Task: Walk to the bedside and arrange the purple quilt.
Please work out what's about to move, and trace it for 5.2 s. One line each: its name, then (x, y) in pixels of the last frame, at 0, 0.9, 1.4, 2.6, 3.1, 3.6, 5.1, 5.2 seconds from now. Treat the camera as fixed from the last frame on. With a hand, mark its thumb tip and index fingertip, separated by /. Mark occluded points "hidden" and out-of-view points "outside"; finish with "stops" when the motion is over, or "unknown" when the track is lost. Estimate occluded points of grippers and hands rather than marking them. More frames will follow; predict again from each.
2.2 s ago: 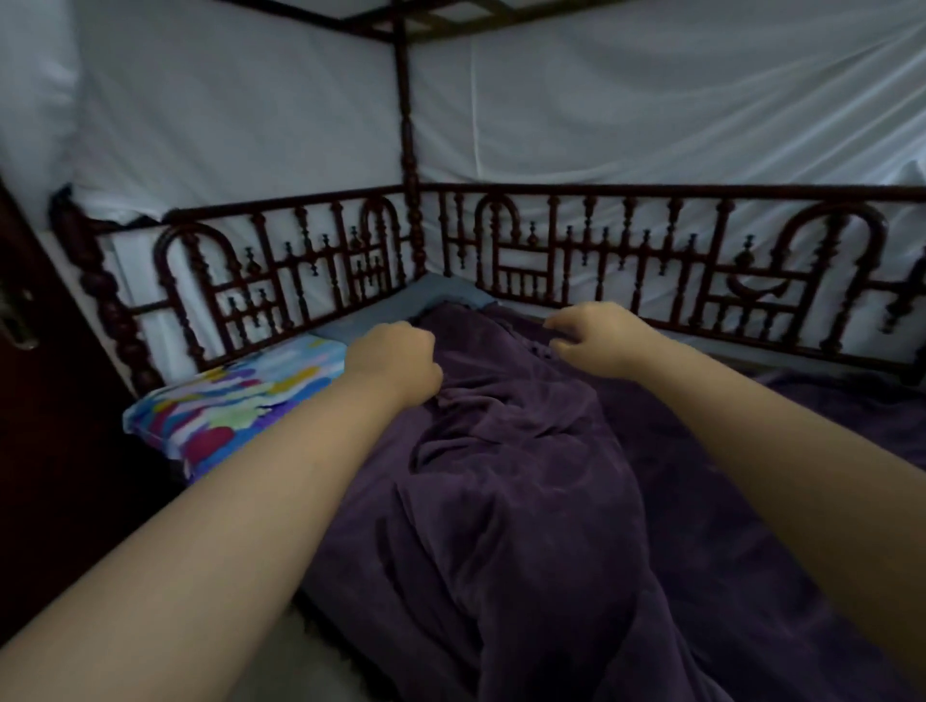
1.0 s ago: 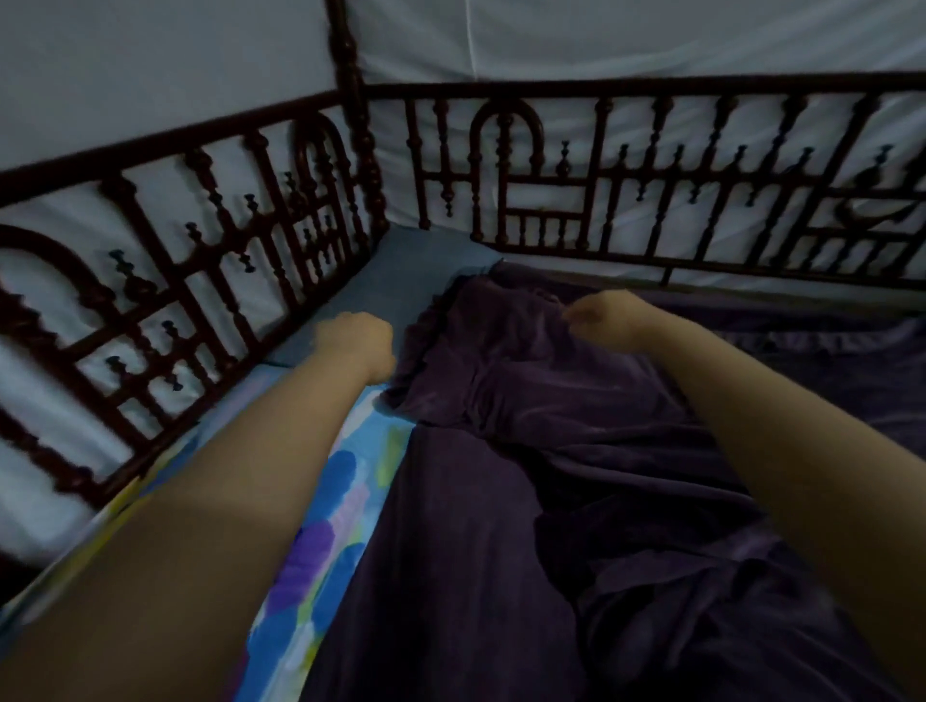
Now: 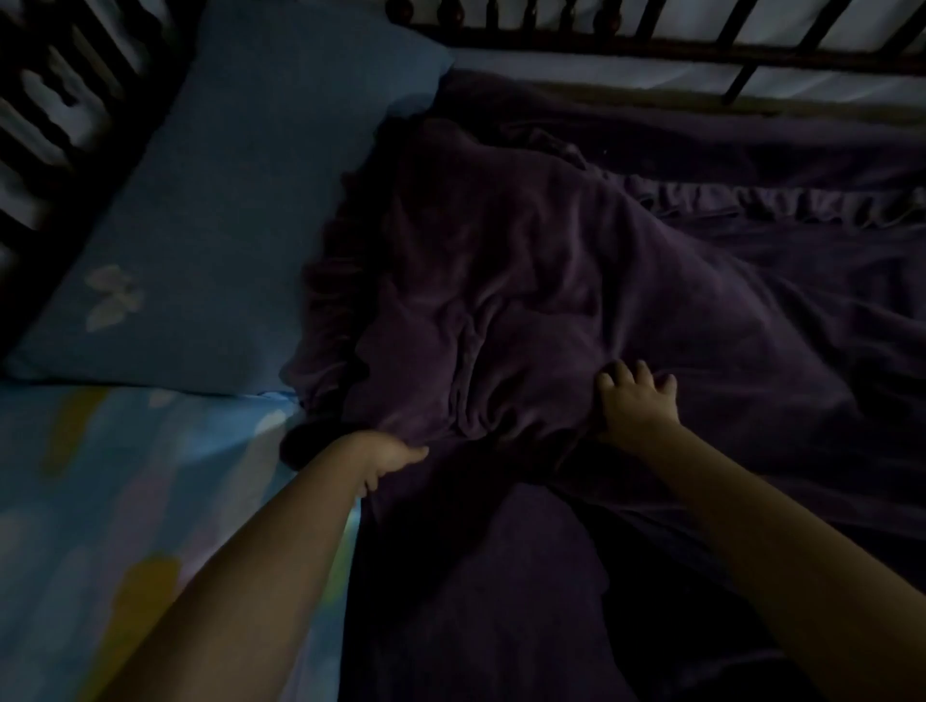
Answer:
purple quilt: (709, 391) (662, 459) (604, 510) (502, 374) (378, 308) (399, 223) (723, 580) (756, 584)
left hand: (432, 442)/(391, 459) outside (133, 572)/(101, 542) (241, 293)/(222, 326) outside outside (391, 631)/(385, 604) (422, 675)/(411, 642)
right hand: (591, 427)/(600, 370) (209, 335)/(220, 316) (392, 551)/(398, 541) (449, 408)/(456, 326) (255, 282)/(265, 257) (165, 121)/(198, 57) outside/(603, 666) outside/(618, 700)

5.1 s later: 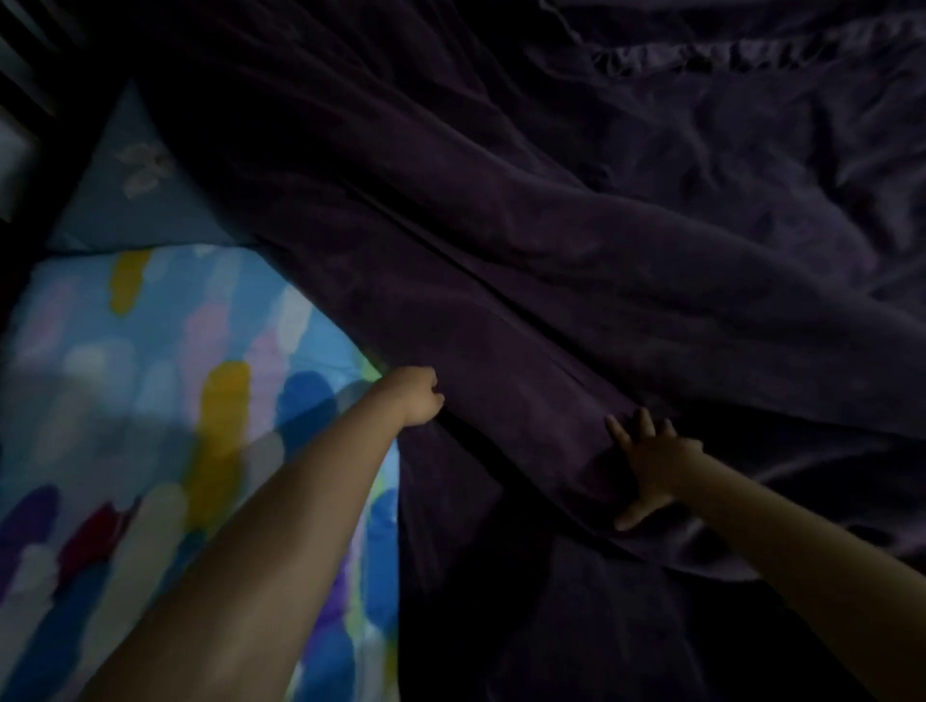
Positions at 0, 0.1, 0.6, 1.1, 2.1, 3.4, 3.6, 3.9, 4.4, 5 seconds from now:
purple quilt: (694, 290) (720, 294) (852, 438) outside (895, 440) (735, 697) (735, 697) (596, 632) outside hidden
left hand: (441, 390)/(431, 384) (471, 420)/(457, 411) (590, 572)/(553, 513) (590, 696)/(568, 621) (666, 566)/(658, 554) outside outside outside outside unknown
right hand: (616, 524)/(612, 410) (645, 523)/(628, 433) (722, 541)/(737, 558) outside (833, 637)/(748, 485) outside outside outside/(510, 619) outside outside

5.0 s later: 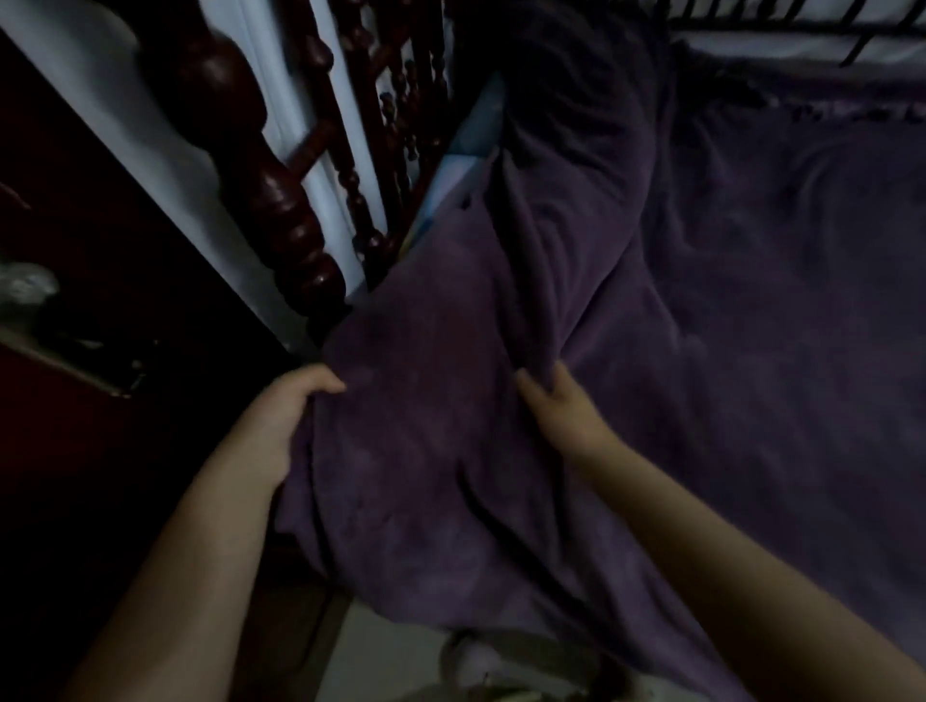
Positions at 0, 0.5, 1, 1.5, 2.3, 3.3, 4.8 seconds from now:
purple quilt: (709, 347) (677, 319) (662, 298) (627, 240) (642, 174) (617, 133) (605, 144)
left hand: (360, 392)/(379, 393) (436, 420)/(392, 406) (436, 336)/(422, 356) (387, 334)/(377, 332) (511, 157)/(472, 170) (525, 41)/(507, 69) (523, 90)/(507, 77)
right hand: (513, 370)/(509, 361) (522, 412)/(538, 422) (517, 307)/(535, 335) (482, 318)/(507, 335) (546, 133)/(588, 115) (565, 30)/(574, 37) (555, 96)/(561, 86)

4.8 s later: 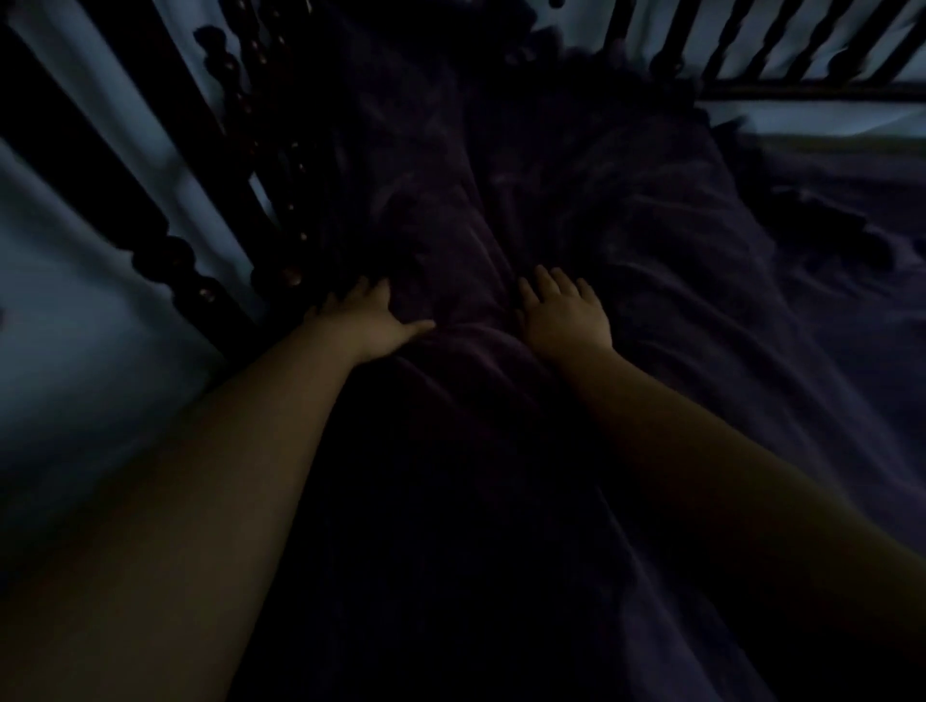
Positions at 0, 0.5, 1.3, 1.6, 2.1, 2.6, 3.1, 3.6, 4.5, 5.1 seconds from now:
purple quilt: (651, 420) (826, 683) outside outside outside outside outside outside outside outside
left hand: (437, 317)/(392, 264) (522, 537)/(508, 449) outside outside unknown
right hand: (515, 307)/(521, 270) (645, 515)/(644, 452) outside outside unknown

